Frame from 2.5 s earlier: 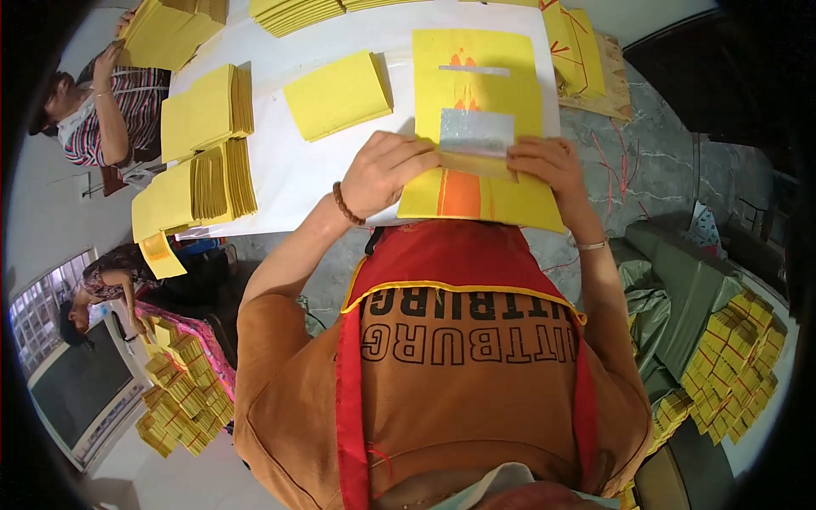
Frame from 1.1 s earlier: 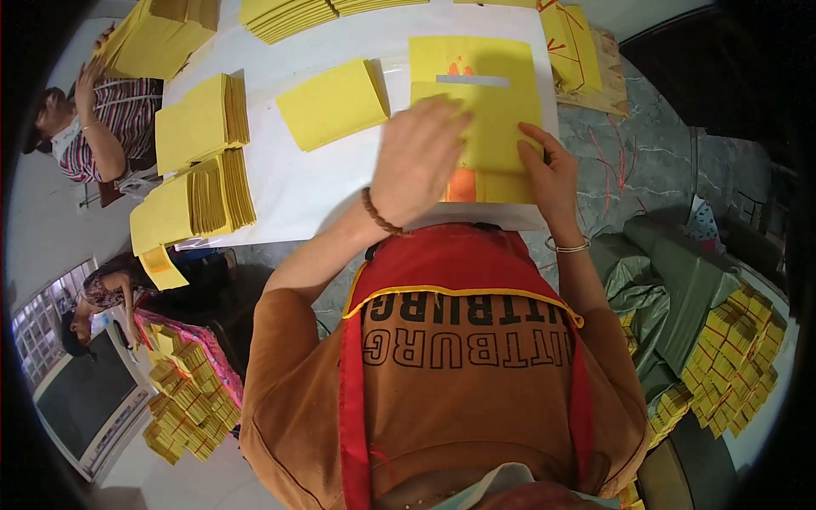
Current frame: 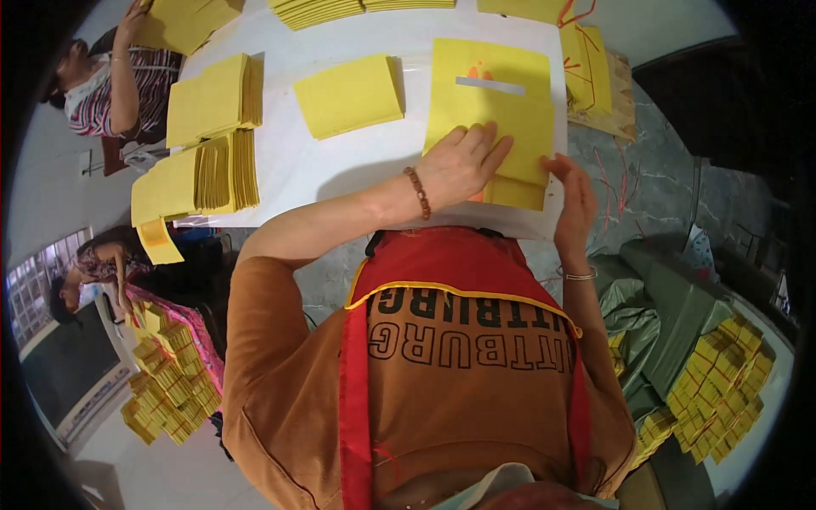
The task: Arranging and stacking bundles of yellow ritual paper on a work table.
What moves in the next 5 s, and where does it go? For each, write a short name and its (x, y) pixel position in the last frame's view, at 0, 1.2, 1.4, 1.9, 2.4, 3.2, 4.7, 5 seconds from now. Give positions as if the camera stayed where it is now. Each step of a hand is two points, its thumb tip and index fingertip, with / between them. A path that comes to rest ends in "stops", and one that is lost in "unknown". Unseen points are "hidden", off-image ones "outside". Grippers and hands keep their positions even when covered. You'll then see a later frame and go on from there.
folded yellow ritual paper sheets: (490, 135) (358, 92) (358, 91) (351, 91) stops
folded yellow ritual paper sheets: hidden (491, 120) (491, 120) (489, 120) (491, 123) (494, 118) (500, 134) (488, 128)
left hand: (477, 165)/(503, 137) (359, 127)/(366, 91) (358, 121)/(368, 88) (451, 192)/(461, 172) (447, 164)/(448, 163) (449, 153)/(450, 159) (447, 152)/(443, 145) (441, 141)/(438, 121)
right hand: (563, 174)/(550, 157) (539, 165)/(539, 151) (517, 175)/(518, 158) (520, 168)/(519, 159) (563, 153)/(527, 155) (539, 179)/(531, 148) (529, 167)/(532, 142) (524, 150)/(536, 121)

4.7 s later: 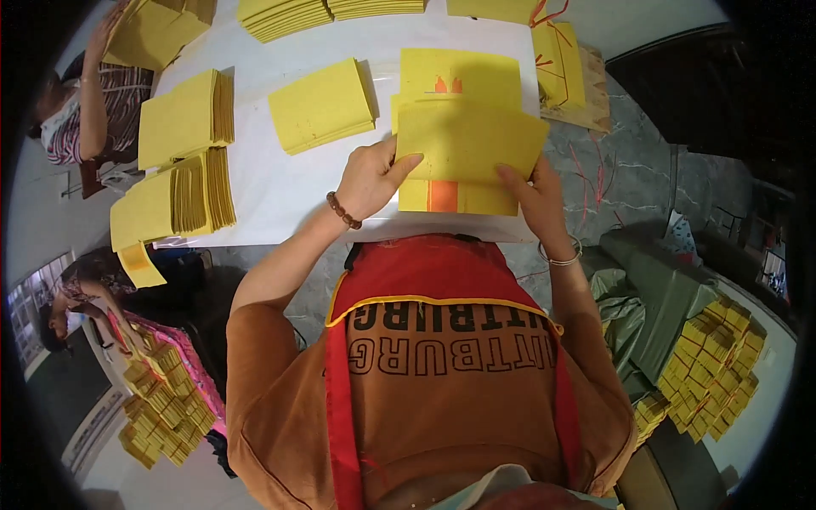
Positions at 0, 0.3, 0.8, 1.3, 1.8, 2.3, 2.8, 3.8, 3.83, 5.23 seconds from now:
folded yellow ritual paper sheets: (468, 142) (456, 136) (452, 133) (452, 133) (455, 135) (377, 96) (322, 107) (313, 104) stops
left hand: (415, 162)/(411, 155) (409, 151)/(405, 130) (407, 142)/(390, 111) (465, 202)/(479, 145) (454, 176)/(464, 136) (357, 123)/(378, 87) (330, 135)/(338, 103) (434, 201)/(441, 181) (434, 198)/(440, 181) (425, 194)/(441, 168)
right hand: (499, 172)/(501, 146) (494, 154)/(505, 124) (495, 145)/(503, 121) (491, 144)/(498, 120) (452, 198)/(477, 146) (572, 156)/(555, 125) (534, 156)/(516, 144) (503, 167)/(495, 161) (508, 164)/(496, 161) (502, 166)/(499, 154)

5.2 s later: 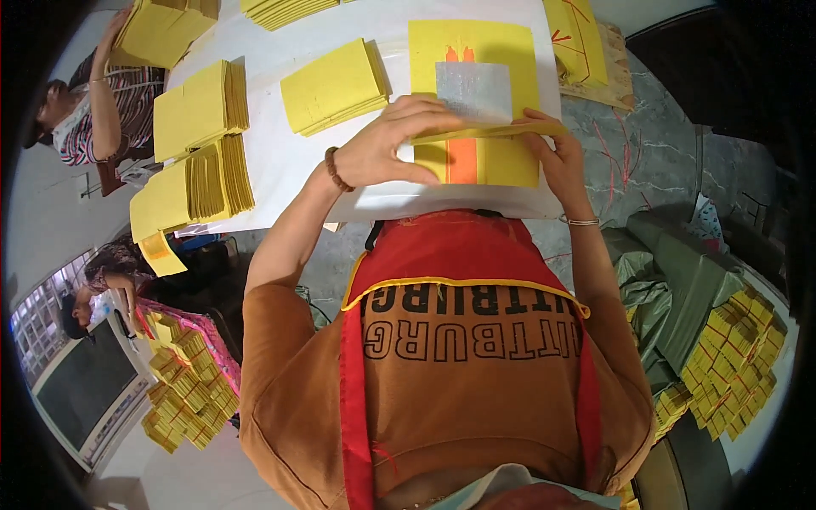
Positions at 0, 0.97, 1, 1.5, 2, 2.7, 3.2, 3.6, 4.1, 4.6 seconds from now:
folded yellow ritual paper sheets: (474, 102) (477, 97) (477, 96) (474, 97) (476, 104) (397, 61) (338, 83) (334, 84) (329, 79) (329, 79)
left hand: (443, 167)/(458, 140) (428, 106)/(421, 116) (429, 104)/(421, 117) (455, 115)/(456, 68) (485, 163)/(494, 115) (380, 90)/(392, 54) (349, 114)/(345, 82) (345, 119)/(337, 77) (452, 181)/(460, 150) (444, 143)/(444, 142)
right hand: (524, 139)/(520, 126) (519, 112)/(526, 87) (518, 111)/(526, 86) (515, 109)/(521, 87) (492, 166)/(500, 126) (580, 121)/(566, 94) (540, 127)/(529, 111) (523, 135)/(517, 116) (520, 137)/(515, 119) (560, 120)/(520, 112)

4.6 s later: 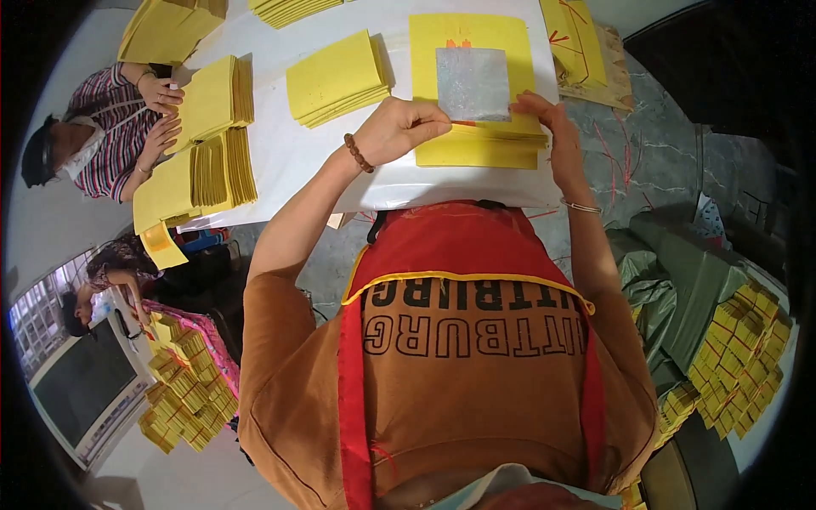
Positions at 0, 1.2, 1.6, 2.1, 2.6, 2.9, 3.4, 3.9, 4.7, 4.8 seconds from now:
folded yellow ritual paper sheets: (473, 87) (472, 112) (473, 88) (467, 86) (467, 86) (466, 85) (466, 86) (327, 73) stops
left hand: (444, 128)/(444, 128) (415, 140)/(435, 125) (422, 102)/(421, 108) (424, 99)/(407, 111) (485, 141)/(493, 92) (480, 155)/(486, 107) (470, 121)/(486, 88) (320, 94)/(332, 64) (344, 113)/(346, 69) (350, 110)/(355, 66)
right hand: (557, 104)/(518, 99) (526, 148)/(527, 128) (512, 107)/(514, 87) (507, 93)/(517, 70) (506, 92)/(515, 75) (501, 130)/(514, 92) (556, 106)/(534, 91) (578, 104)/(555, 90) (517, 124)/(513, 107) (518, 123)/(514, 106)

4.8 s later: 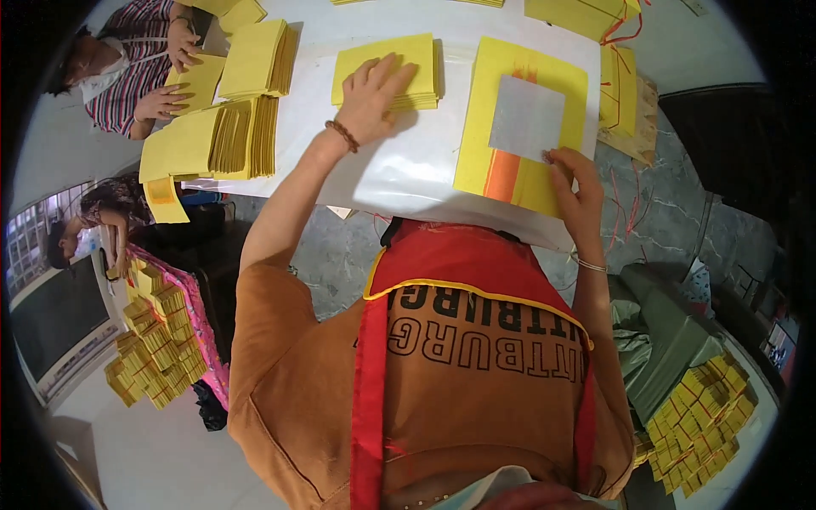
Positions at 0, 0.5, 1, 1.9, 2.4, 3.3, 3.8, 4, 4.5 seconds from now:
folded yellow ritual paper sheets: (525, 121) (524, 122) (524, 122) (519, 152) (524, 126) (523, 119) (523, 125) (524, 121) (435, 62)
left hand: (392, 109)/(411, 67) (492, 188)/(506, 172) (489, 161)/(489, 162) (463, 171)/(483, 160) (476, 118)/(464, 128) (512, 153)/(527, 110) (516, 184)/(536, 144) (516, 161)/(531, 122) (414, 86)/(428, 47)
right hand: (555, 169)/(556, 153) (558, 162)/(555, 150) (589, 156)/(559, 147) (554, 201)/(553, 181) (557, 149)/(576, 124) (557, 134)/(562, 128) (518, 190)/(537, 152) (526, 187)/(545, 149) (614, 166)/(599, 145)

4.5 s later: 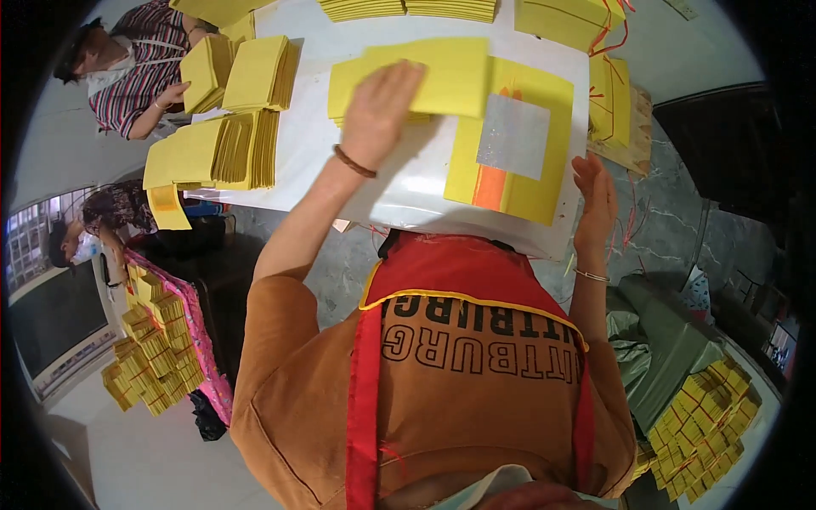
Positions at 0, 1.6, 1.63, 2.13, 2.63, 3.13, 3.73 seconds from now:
folded yellow ritual paper sheets: (426, 78) (378, 77) stops
left hand: (407, 101)/(419, 64) (476, 197)/(482, 180) (477, 195)/(480, 180) (471, 174)/(470, 172) (469, 171)/(469, 174) (470, 175)/(467, 180) (470, 178)/(477, 169)
right hand: (602, 172)/(588, 153) (553, 178)/(543, 169) (556, 176)/(544, 168) (573, 172)/(545, 166) (581, 180)/(548, 166) (582, 188)/(547, 167) (542, 189)/(540, 173)

